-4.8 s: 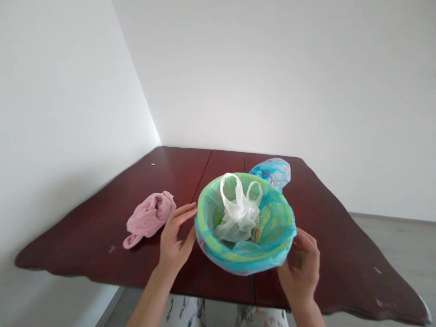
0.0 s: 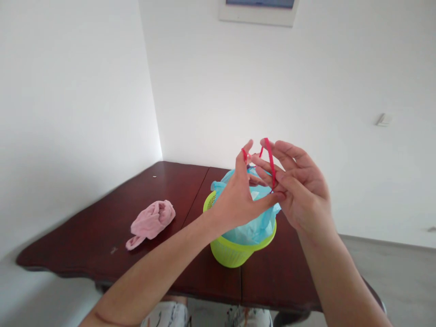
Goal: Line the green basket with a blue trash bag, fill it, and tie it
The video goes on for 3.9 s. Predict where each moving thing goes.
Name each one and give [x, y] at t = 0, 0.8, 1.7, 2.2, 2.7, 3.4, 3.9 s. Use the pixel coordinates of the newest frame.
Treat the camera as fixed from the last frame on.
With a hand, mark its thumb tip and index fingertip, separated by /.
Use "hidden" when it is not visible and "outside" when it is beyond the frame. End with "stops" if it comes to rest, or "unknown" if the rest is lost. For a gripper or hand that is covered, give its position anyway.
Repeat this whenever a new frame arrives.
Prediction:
blue drawstring bag with white trash: [248, 213] [254, 211] [244, 207] [246, 213] [245, 214] [244, 214] [255, 233]
left hand: [285, 200]/[258, 146] [254, 213]/[249, 209] [247, 141]/[238, 127] [275, 147]/[265, 177] [254, 154]/[249, 177] [254, 156]/[255, 182] [268, 193]/[278, 192]
right hand: [273, 169]/[278, 147] [291, 166]/[289, 145] [267, 138]/[272, 134] [269, 142]/[262, 139] [265, 169]/[267, 181] [252, 205]/[254, 214] [271, 185]/[251, 195]

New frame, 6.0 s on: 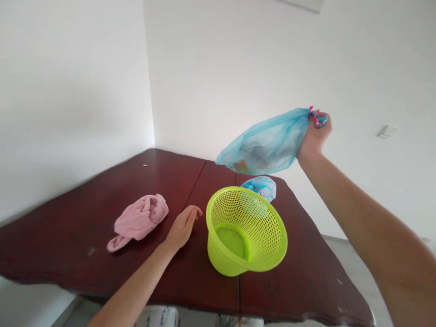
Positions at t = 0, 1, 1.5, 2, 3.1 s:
green plastic basket: [244, 232] [244, 232] [244, 232] [244, 232] [246, 243]
blue drawstring bag with white trash: [264, 148] [241, 179] [248, 182] stops
pink cloth: [140, 219] [140, 219] [143, 219] [141, 213] [239, 209]
left hand: [197, 209]/[201, 216] [200, 213]/[201, 223] [179, 206]/[177, 205] [145, 205]/[142, 200] [239, 262]/[217, 212]
right hand: [311, 116]/[309, 118] [250, 192]/[249, 185] [262, 201]/[264, 184] [321, 287]/[322, 283] [231, 206]/[231, 196]

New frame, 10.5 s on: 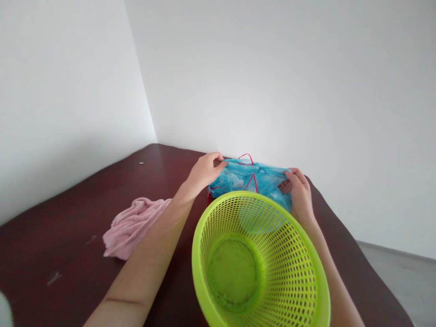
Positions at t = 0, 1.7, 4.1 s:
left hand: [229, 163]/[224, 166] [222, 156]/[221, 170] [218, 160]/[223, 160]
right hand: [283, 171]/[288, 176] [301, 169]/[300, 181] [300, 172]/[300, 172]

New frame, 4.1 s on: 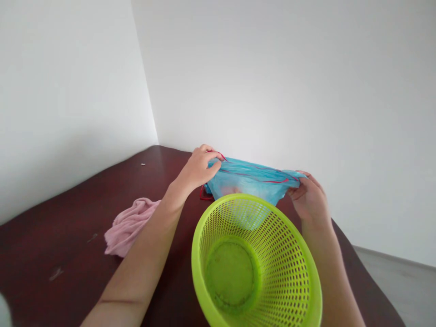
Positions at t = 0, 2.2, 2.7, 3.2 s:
blue drawstring bag with colorful wrappers: [251, 183] [240, 172] [243, 174] [265, 182]
white and orange wrappers: hidden [205, 168] [215, 171] [210, 170]
left hand: [217, 163]/[223, 162] [212, 162]/[210, 159] [223, 163]/[226, 161] [210, 162]/[211, 158]
right hand: [295, 176]/[296, 175] [279, 175]/[277, 186] [263, 178]/[261, 178] [313, 175]/[310, 183]

